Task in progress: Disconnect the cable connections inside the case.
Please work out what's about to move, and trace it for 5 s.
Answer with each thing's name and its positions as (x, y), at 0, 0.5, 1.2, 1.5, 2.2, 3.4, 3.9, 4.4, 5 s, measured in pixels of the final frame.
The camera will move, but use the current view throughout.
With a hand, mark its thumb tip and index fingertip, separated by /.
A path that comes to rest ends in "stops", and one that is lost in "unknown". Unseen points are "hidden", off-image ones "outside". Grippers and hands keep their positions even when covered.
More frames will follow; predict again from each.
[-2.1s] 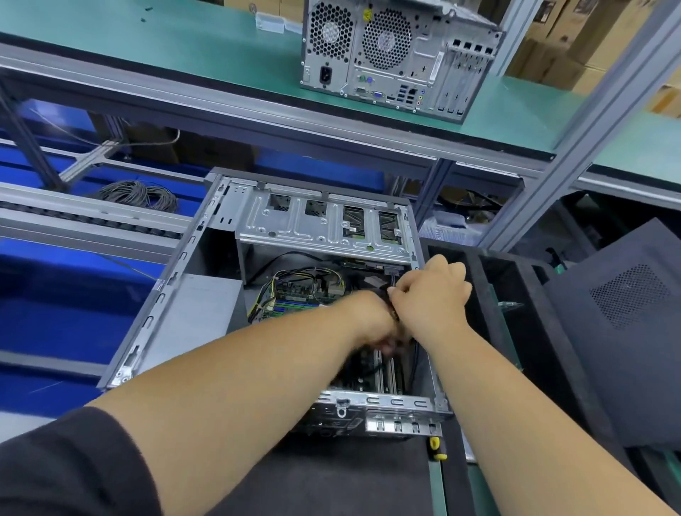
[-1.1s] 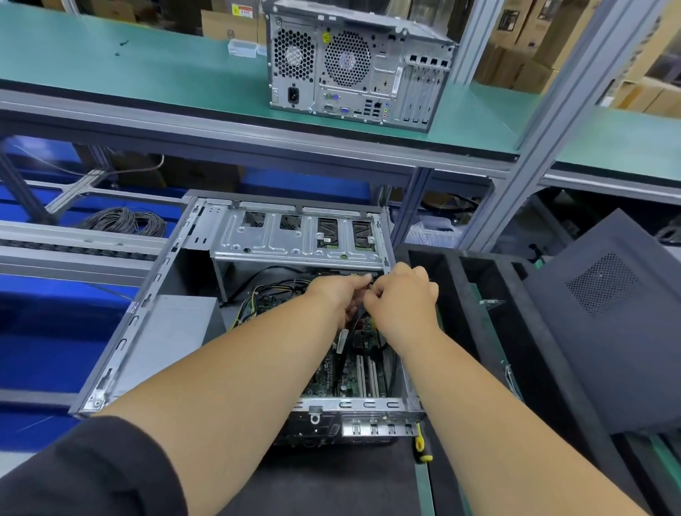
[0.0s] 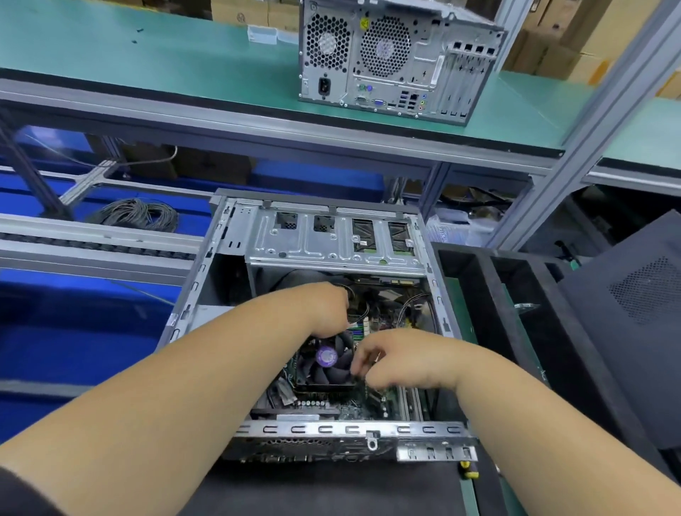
black data cable with white label: (385, 350) (381, 345) (380, 358) (375, 358) (368, 356) (370, 350) (373, 357) (378, 360) (441, 324)
left hand: (345, 318)/(343, 304) (351, 312)/(353, 305) (338, 309)/(334, 309) (353, 307)/(343, 299) (357, 325)/(350, 308) (356, 325)/(353, 306) (356, 324)/(352, 306) (353, 328)/(359, 327) (373, 282)/(372, 305)
right hand: (371, 382)/(351, 376) (379, 387)/(369, 353) (385, 332)/(389, 328) (394, 335)/(391, 338) (388, 336)/(387, 335) (388, 340)/(389, 338) (392, 316)/(390, 315) (357, 329)/(362, 335) (430, 276)/(438, 269)

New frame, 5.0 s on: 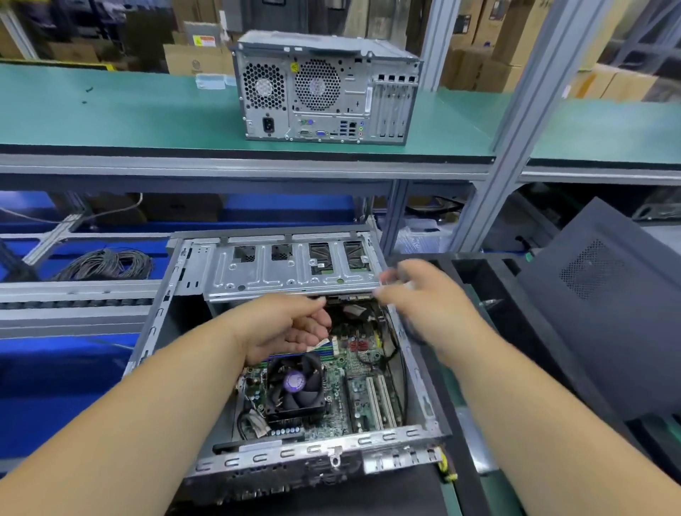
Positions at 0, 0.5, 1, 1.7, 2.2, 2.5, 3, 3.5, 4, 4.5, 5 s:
black data cable with white label: (390, 332) (467, 336) (459, 341) (449, 348) stops
black power cable with white connector: hidden (319, 320) (319, 320) (301, 326) (310, 322) (317, 321) (315, 320) (315, 321) (315, 321) (313, 321) (305, 325)
left hand: (326, 302)/(328, 323) (349, 339)/(348, 345) (283, 336)/(275, 312) (264, 339)/(275, 307) (282, 330)/(286, 318) (295, 322)/(287, 328) (297, 320)/(293, 320) (294, 323)/(296, 318) (293, 321)/(296, 317) (291, 320)/(291, 318) (293, 342)/(287, 327)
right hand: (374, 288)/(382, 281) (452, 297)/(481, 288) (374, 284)/(363, 285) (339, 350)/(311, 324) (337, 334)/(334, 336) (345, 339)/(345, 346) (344, 341)/(343, 345) (346, 339)/(346, 347) (345, 336)/(345, 345) (341, 338)/(338, 342) (308, 349)/(322, 355)

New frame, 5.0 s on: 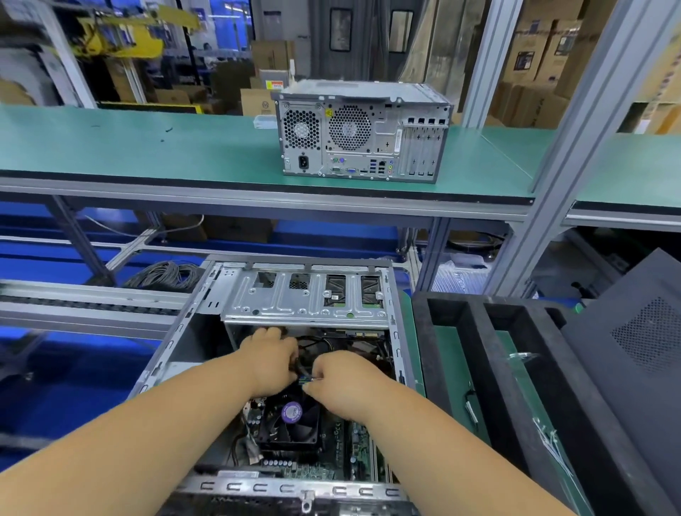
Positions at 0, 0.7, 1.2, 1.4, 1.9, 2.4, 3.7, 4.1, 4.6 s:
black power cable with white connector: (309, 356) (356, 270) (348, 331) (317, 348) (322, 340) (371, 309) (363, 316) (353, 315) (354, 308)
long thick black cable: (395, 425) (395, 425) (395, 425) (395, 425) (395, 425) (395, 425) (369, 407) (362, 405) (355, 414)
left hand: (297, 372)/(295, 355) (361, 399)/(371, 379) (321, 351)/(323, 373) (289, 345)/(288, 362) (253, 308)/(295, 339) (333, 386)/(338, 370) (353, 370)/(369, 359) (350, 343)/(353, 358) (341, 356)/(338, 364)
right hand: (306, 382)/(320, 390) (414, 264)/(408, 287) (378, 336)/(376, 337) (356, 381)/(348, 377) (339, 331)/(352, 341) (397, 319)/(396, 337) (387, 326)/(391, 344) (377, 326)/(379, 336) (373, 316)/(386, 331)

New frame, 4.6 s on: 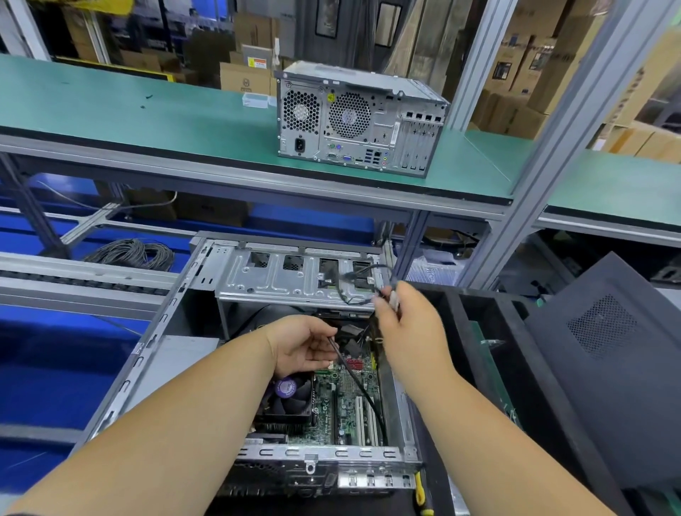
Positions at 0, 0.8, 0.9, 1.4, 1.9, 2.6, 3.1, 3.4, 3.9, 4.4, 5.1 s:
black power cable with white connector: (360, 287) (446, 353) (439, 355) stops
long thick black cable: (359, 383) (350, 391) (349, 393) (329, 407) (317, 372) (362, 396) (357, 401) (372, 418) (287, 351) stops
left hand: (336, 334)/(334, 342) (317, 344)/(313, 352) (314, 348)/(310, 355) (294, 355)/(287, 366) (313, 340)/(293, 353) (335, 360)/(337, 361) (332, 381)/(349, 377) (362, 413)/(360, 391) (382, 428)/(381, 428) (383, 445)/(377, 433) (381, 441)/(373, 432)
right hand: (375, 296)/(386, 310) (456, 350)/(453, 351) (447, 353)/(452, 355) (399, 314)/(389, 308) (341, 398)/(341, 399) (337, 369)/(358, 372) (357, 316)/(342, 314) (360, 314)/(345, 308) (367, 317)/(350, 311) stops

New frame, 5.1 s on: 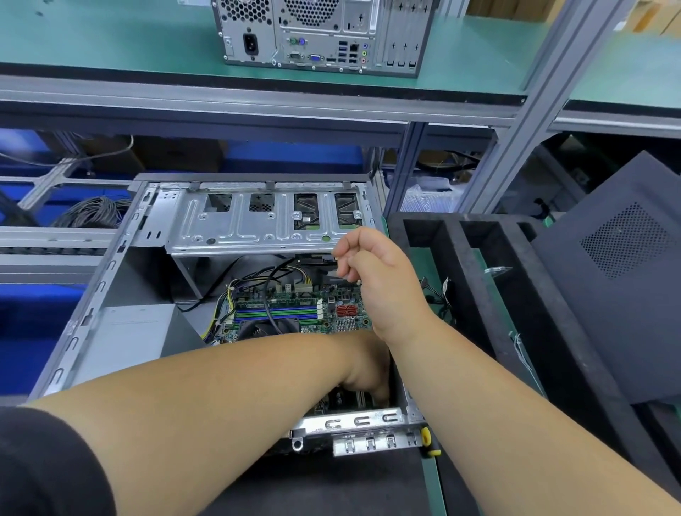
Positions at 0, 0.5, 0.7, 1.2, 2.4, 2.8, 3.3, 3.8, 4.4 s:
long thick black cable: (267, 305) (267, 302) (267, 304) (268, 305) (241, 294) (278, 384) (308, 376) stops
left hand: (381, 389)/(373, 380) (380, 395)/(378, 384) (385, 390)/(383, 379) (381, 387)/(374, 368) (364, 379)/(348, 367) (325, 312)/(303, 362) (316, 300)/(306, 283) (357, 298)/(352, 297) (367, 303)/(359, 309)
right hand: (354, 264)/(334, 259) (355, 266)/(335, 258) (355, 266)/(335, 258) (355, 266)/(333, 259) (355, 267)/(334, 259) (368, 253)/(352, 243) (392, 235)/(367, 233) (419, 224)/(378, 226) (402, 231)/(372, 229)

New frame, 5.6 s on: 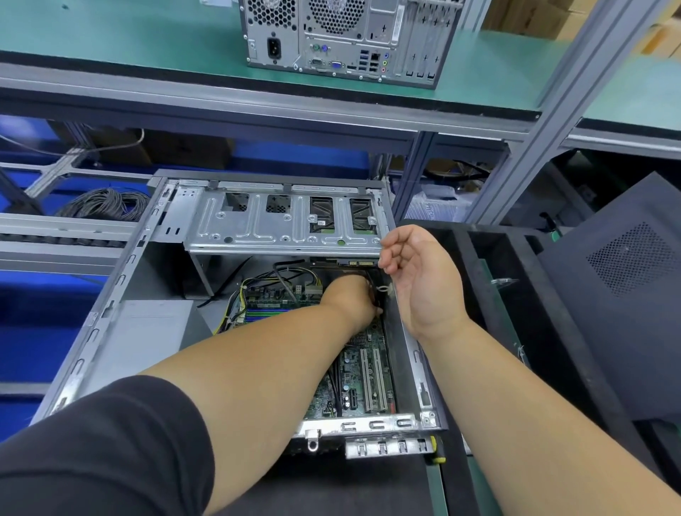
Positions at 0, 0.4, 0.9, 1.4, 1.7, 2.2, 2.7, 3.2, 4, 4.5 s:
left hand: (381, 308)/(371, 306) (373, 297)/(365, 295) (375, 334)/(341, 321) (302, 306)/(317, 288) (344, 317)/(356, 295) (370, 286)/(361, 284) (372, 288)/(362, 290) (369, 283)/(362, 289) (359, 279)/(356, 292) (355, 318)/(343, 310)

